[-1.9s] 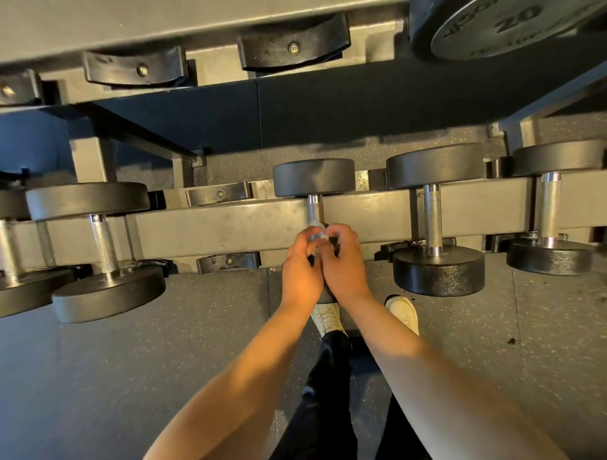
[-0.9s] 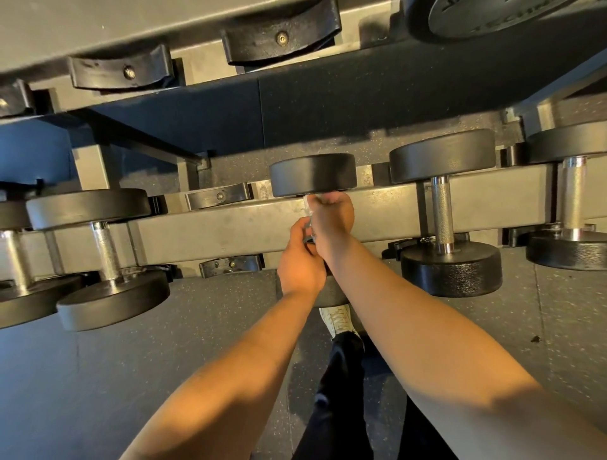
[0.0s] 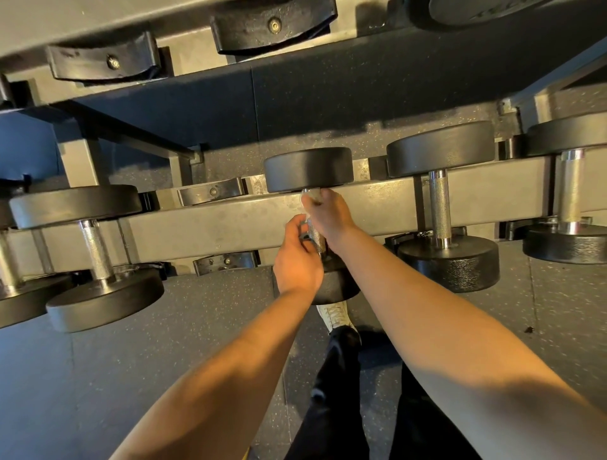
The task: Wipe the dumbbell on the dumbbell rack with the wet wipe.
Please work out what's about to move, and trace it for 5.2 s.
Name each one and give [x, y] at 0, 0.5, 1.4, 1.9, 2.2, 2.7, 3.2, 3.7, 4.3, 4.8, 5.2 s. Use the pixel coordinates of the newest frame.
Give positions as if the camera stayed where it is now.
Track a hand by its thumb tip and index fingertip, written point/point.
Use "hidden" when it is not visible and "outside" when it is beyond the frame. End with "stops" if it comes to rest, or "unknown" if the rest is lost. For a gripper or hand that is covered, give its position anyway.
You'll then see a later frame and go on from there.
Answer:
white wet wipe: [308, 197] [316, 229] [317, 246] [316, 241] [318, 243] [315, 221] [319, 240] [298, 198] [299, 220] [300, 235] [303, 237]
left hand: [301, 242]/[300, 215] [299, 239]/[293, 213] [289, 251]/[300, 228] [291, 251]/[300, 231] [291, 250]/[300, 230] [290, 249]/[300, 229] [304, 240]/[305, 236] [293, 204]/[302, 200] [308, 234]/[326, 229] [302, 251]/[303, 252] [305, 250]/[299, 229]
right hand: [305, 195]/[307, 201] [325, 233]/[324, 236] [314, 245]/[317, 256] [306, 254]/[315, 249] [323, 250]/[327, 251] [310, 231]/[313, 224] [322, 244]/[320, 244] [320, 233]/[315, 208] [331, 234]/[322, 209] [338, 243]/[325, 223] [326, 245]/[329, 227]

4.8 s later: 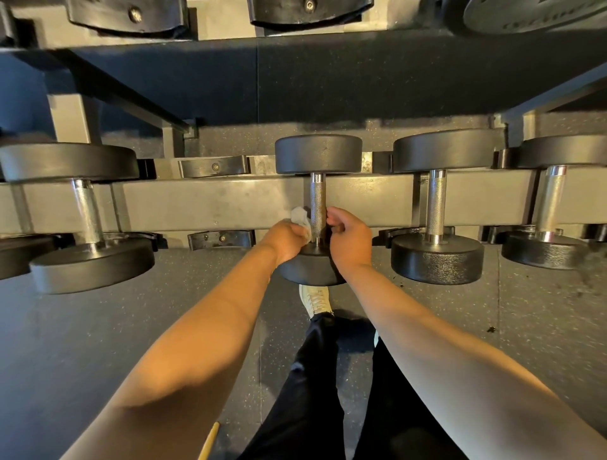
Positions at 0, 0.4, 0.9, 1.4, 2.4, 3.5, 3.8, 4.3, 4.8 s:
white wet wipe: [301, 219] [305, 221] [309, 181] [311, 210] [328, 206] [256, 238] [152, 289] outside outside
left hand: [302, 235]/[301, 236] [306, 233]/[301, 212] [304, 192]/[303, 184] [307, 216]/[308, 219] [299, 227]/[307, 216] [257, 260]/[244, 241] [172, 333]/[168, 302] outside outside
right hand: [338, 229]/[327, 209] [328, 230]/[333, 213] [324, 189]/[322, 177] [317, 215]/[310, 206] [328, 215]/[318, 215] [274, 240]/[255, 228] [167, 280]/[157, 260] outside outside

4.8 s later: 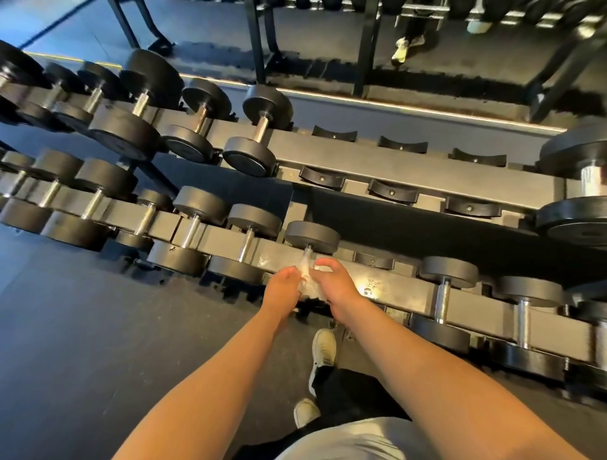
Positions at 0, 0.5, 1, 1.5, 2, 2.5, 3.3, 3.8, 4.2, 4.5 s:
white wet wipe: [309, 281] [302, 248] [295, 264] [295, 248] [306, 255] [304, 252] hidden hidden [298, 272] [302, 254]
left hand: [295, 274]/[306, 280] [292, 246]/[295, 236] [295, 261]/[296, 254] [289, 252]/[295, 248] [302, 251]/[307, 254] [300, 249]/[308, 248] [295, 276]/[301, 278] [297, 278]/[302, 278] [296, 275]/[303, 271] [298, 259]/[299, 251]
right hand: [310, 268]/[313, 260] [307, 246]/[308, 238] [298, 257]/[296, 249] [305, 261]/[304, 255] [307, 265]/[308, 255] [306, 270]/[308, 261] [310, 272]/[309, 266] [314, 275]/[311, 267] [313, 271]/[318, 266] [307, 260]/[308, 257]

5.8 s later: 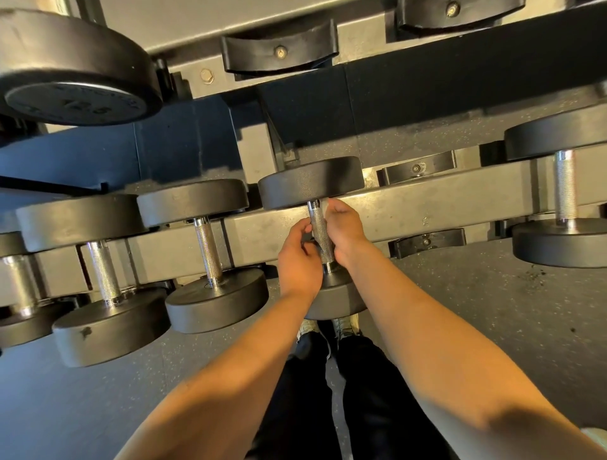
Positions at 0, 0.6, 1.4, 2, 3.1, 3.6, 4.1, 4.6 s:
white wet wipe: [324, 206] [334, 237] [334, 258] [322, 258] [311, 211] [314, 219] [329, 245] [319, 244]
left hand: [305, 246]/[315, 218] [304, 248]/[313, 221] [301, 248]/[312, 224] [296, 266]/[309, 251] [305, 260]/[304, 233] [305, 250]/[301, 225] [305, 254]/[308, 231] [303, 253]/[310, 232]
right hand: [331, 210]/[317, 204] [343, 243]/[331, 242] [342, 257]/[340, 257] [321, 267]/[332, 255] [315, 208]/[317, 212] [319, 222]/[316, 222] [341, 249]/[336, 242] [340, 266]/[342, 261]

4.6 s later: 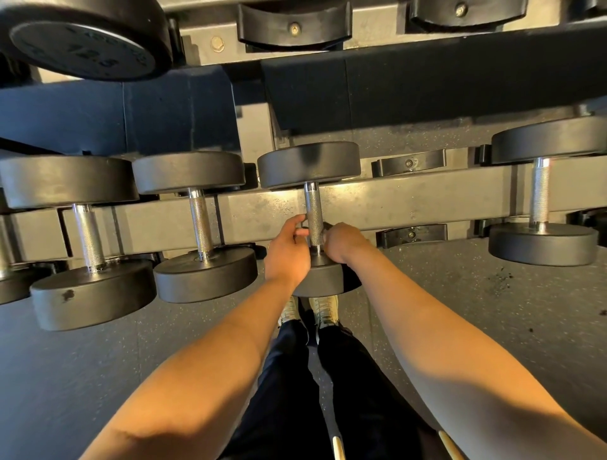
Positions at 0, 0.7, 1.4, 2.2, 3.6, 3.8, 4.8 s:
white wet wipe: [313, 225] [299, 222] [316, 208] [318, 222] hidden [307, 233] [312, 226]
left hand: [296, 233]/[304, 214] [301, 224]/[304, 211] [307, 211]/[317, 204] [315, 224]/[322, 221] [306, 232]/[310, 234] [314, 238]/[314, 246] [317, 227]/[308, 230]
right hand: [330, 249]/[331, 245] [307, 233]/[301, 239] [332, 222]/[325, 212] [338, 231]/[328, 216] [343, 238]/[326, 229] [335, 241]/[324, 229] [338, 227]/[333, 217]

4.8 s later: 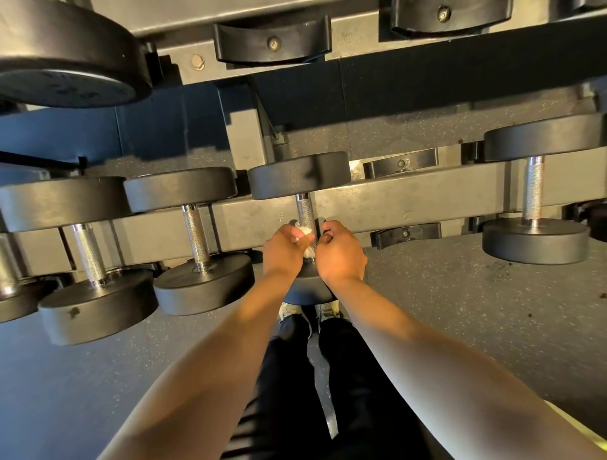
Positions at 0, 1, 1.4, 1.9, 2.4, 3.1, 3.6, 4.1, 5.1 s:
white wet wipe: [304, 233] [312, 199] [306, 212] [311, 221] [310, 248] [274, 244] [143, 201] outside outside
left hand: [310, 235]/[301, 238] [302, 246]/[296, 220] [297, 243]/[297, 221] [293, 245]/[300, 225] [289, 258]/[298, 244] [269, 242]/[262, 256] [104, 244]/[99, 194] outside outside
right hand: [330, 235]/[325, 224] [301, 196]/[306, 197] [322, 212]/[320, 212] [322, 225]/[308, 224] [324, 250]/[325, 241] [282, 241]/[278, 227] [167, 181]/[148, 136] outside outside

